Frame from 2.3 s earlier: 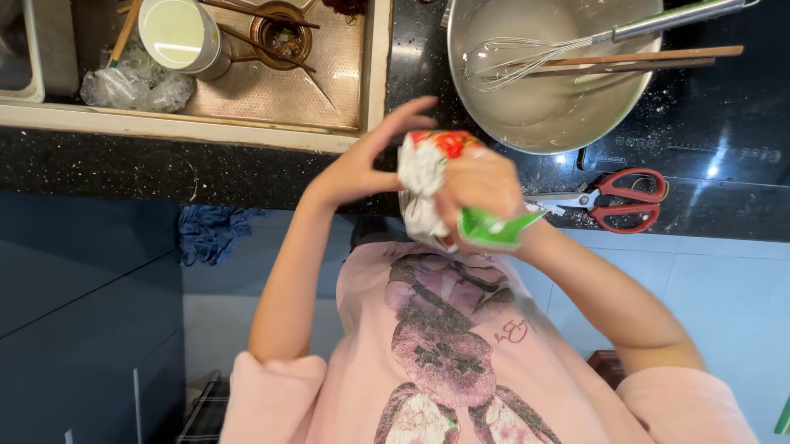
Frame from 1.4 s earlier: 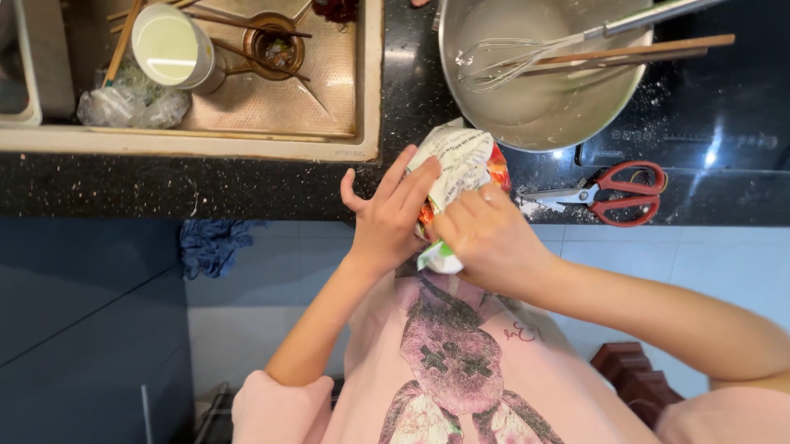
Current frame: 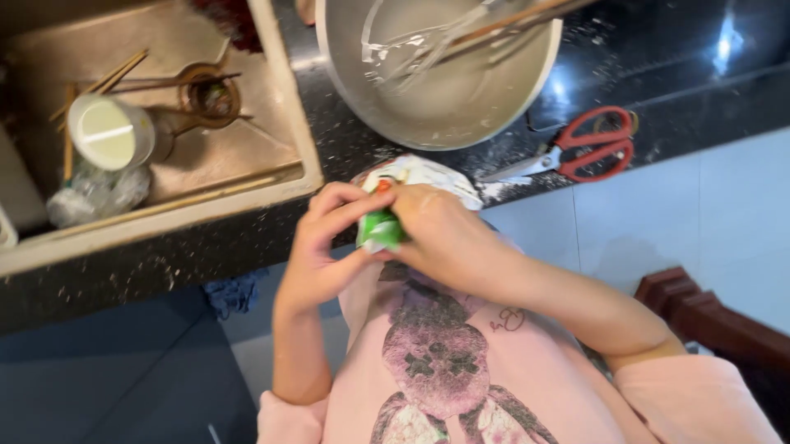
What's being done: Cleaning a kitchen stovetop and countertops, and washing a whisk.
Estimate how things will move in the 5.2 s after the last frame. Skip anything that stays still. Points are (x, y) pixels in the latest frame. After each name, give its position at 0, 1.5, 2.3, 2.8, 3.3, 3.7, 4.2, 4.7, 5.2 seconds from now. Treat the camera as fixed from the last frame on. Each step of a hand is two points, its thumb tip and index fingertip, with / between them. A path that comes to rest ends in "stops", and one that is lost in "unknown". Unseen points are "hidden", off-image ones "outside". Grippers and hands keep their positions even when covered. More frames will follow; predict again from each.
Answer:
filled white, red and green flour bag: (413, 197) (439, 191) (416, 191) (395, 203) (398, 198) (412, 208) (401, 202) (416, 202) (430, 186)
thin yellow rubber band: (627, 123) hidden (440, 225) (428, 209) (422, 189) (413, 226) (400, 269) (359, 218) (385, 196)
left hand: (392, 256)/(386, 193) (394, 207)/(388, 190) (392, 205)/(389, 188) (418, 231)/(401, 185) (416, 219)/(451, 188) (366, 305)/(361, 268) (370, 335)/(353, 325) (408, 222)/(364, 181) (445, 198)/(387, 152)
right hand: (381, 249)/(389, 214) (584, 173)/(571, 190) (427, 234)/(429, 146) (411, 238)/(390, 173) (409, 220)/(396, 191) (403, 243)/(392, 190) (406, 229)/(404, 195) (420, 210)/(417, 186) (452, 235)/(432, 233)

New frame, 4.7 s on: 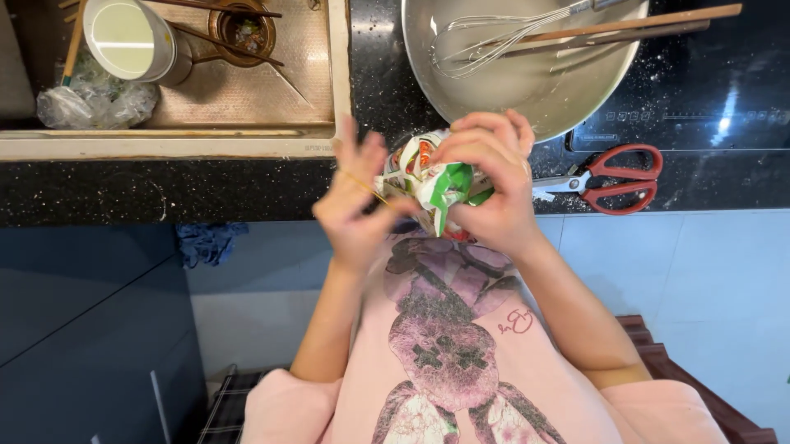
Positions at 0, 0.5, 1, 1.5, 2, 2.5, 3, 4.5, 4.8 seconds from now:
filled white, red and green flour bag: (434, 185) (456, 172) (456, 176) (464, 187) (464, 181) (465, 181) (430, 166) (446, 182) (453, 183)
thin yellow rubber band: (367, 187) (403, 170) (415, 180) (462, 190) (503, 198) (517, 156) hidden (396, 177) (406, 169)
left hand: (419, 205)/(384, 148) (467, 189)/(420, 121) (470, 193)/(461, 154) (463, 189)/(453, 159) (465, 192)/(450, 159) (470, 202)/(460, 166) (458, 251)/(454, 218) (454, 214)/(392, 132) (446, 192)/(418, 114)
right hand: (437, 195)/(441, 168) (467, 231)/(449, 224) (480, 183)/(453, 211) (540, 209)/(556, 190) (617, 206)/(592, 224) (459, 203)/(501, 110) (445, 195)/(441, 153) (448, 185)/(453, 160) (458, 197)/(414, 192)

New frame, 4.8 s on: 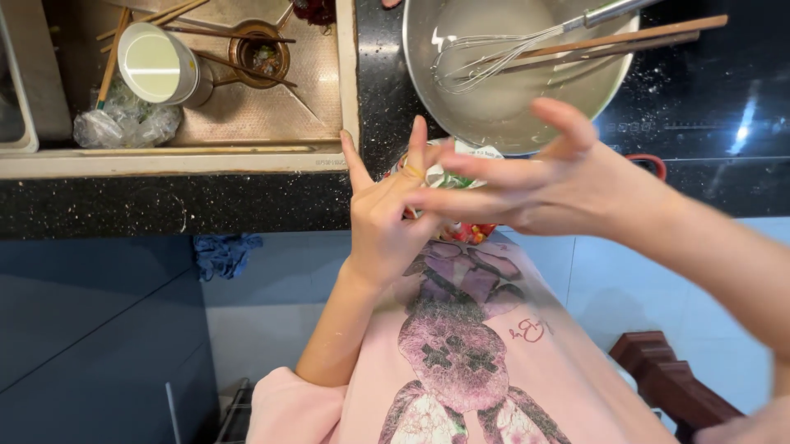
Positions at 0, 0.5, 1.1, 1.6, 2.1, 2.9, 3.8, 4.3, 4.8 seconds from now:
filled white, red and green flour bag: (457, 185) (465, 190) (464, 182) (458, 175) (448, 180) (449, 181) (433, 186) (451, 187) (463, 202)
thin yellow rubber band: (411, 173) (477, 205) (557, 243) (477, 185) (475, 199) hidden (427, 192) hidden hidden
left hand: (451, 195)/(422, 119) (443, 206)/(446, 181) (436, 181)/(426, 172) (431, 201)/(425, 190) (426, 226)/(435, 202) (426, 264)/(444, 196) (406, 189)/(425, 193) (437, 237)/(390, 160) (460, 254)/(403, 176)
right hand: (462, 198)/(419, 192) (510, 174)/(518, 151) (550, 184)/(541, 211) (466, 191)/(453, 170) (466, 216)/(449, 168) (445, 213)/(442, 185) (438, 202)/(436, 176) (531, 210)/(535, 171) (478, 244)/(498, 170)

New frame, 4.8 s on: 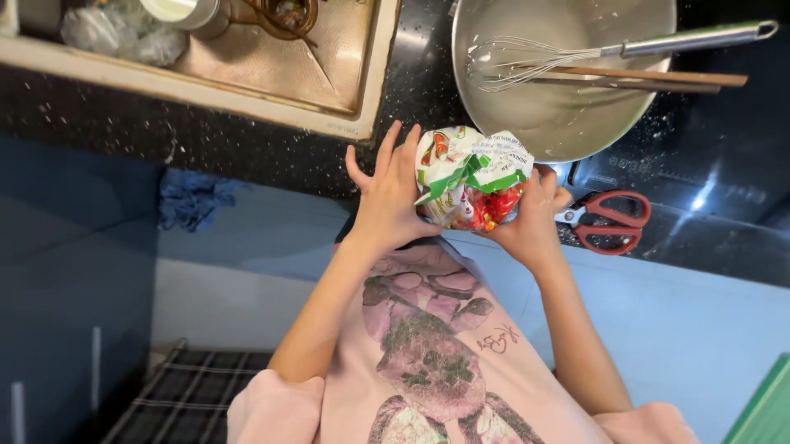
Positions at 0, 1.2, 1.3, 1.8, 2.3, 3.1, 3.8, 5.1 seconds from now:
filled white, red and green flour bag: (469, 179) (339, 419) (319, 420) (139, 416) (80, 416) (7, 406) (61, 365) hidden
left hand: (445, 233)/(418, 135) (372, 431)/(298, 429) (358, 429)/(284, 430) (165, 419)/(90, 442) (122, 416)/outside (171, 400)/(144, 396) (187, 400)/(172, 388) (571, 402)/(576, 394)
right hand: (464, 228)/(505, 161) (397, 404)/(361, 364) (380, 402)/(345, 361) (214, 383)/(176, 355) (135, 398)/(101, 378) (52, 393)/(20, 360) (123, 366)/(111, 335) (600, 407)/(598, 385)

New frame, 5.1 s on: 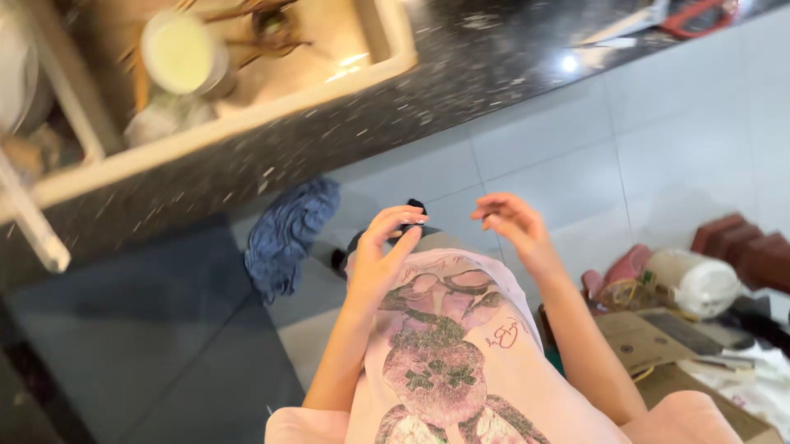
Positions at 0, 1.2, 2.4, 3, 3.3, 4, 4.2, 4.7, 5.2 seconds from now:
red-handled scissors: (673, 15) outside outside stops
small plastic packaging scraps: (614, 43) (614, 43) outside (552, 28) (560, 24) (586, 38) (596, 47) (586, 77) (611, 106)
left hand: (417, 231)/(422, 221) (592, 4)/outside outside outside/(563, 6) outside/(571, 1) (592, 2)/(608, 13) (604, 15)/(621, 21) (589, 52)/(605, 55) (587, 110)/(608, 83)
right hand: (490, 221)/(480, 203) outside outside outside outside outside outside outside (655, 94)/(651, 85)

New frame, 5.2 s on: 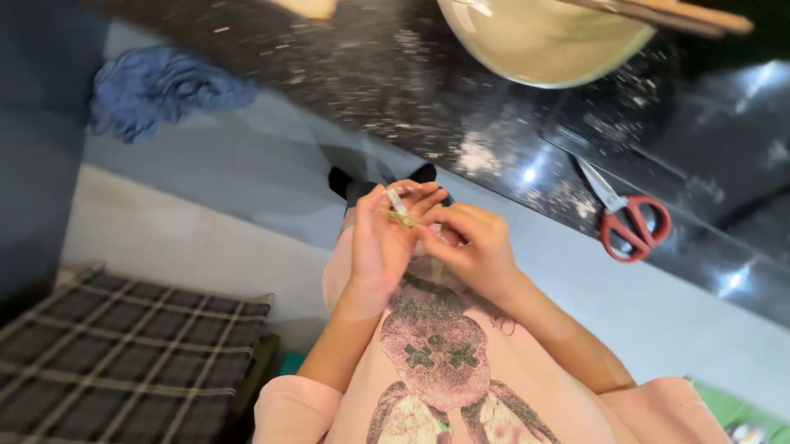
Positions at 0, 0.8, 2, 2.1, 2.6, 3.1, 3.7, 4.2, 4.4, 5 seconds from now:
small plastic packaging scraps: (397, 207) (148, 198) hidden hidden hidden hidden hidden hidden hidden hidden
left hand: (377, 187)/(412, 187) (105, 209)/(152, 158) outside outside outside outside outside outside outside outside
right hand: (421, 233)/(426, 224) (151, 210)/(145, 193) outside outside outside outside outside (349, 133)/(346, 124) (400, 158)/(399, 147) (541, 152)/(538, 145)

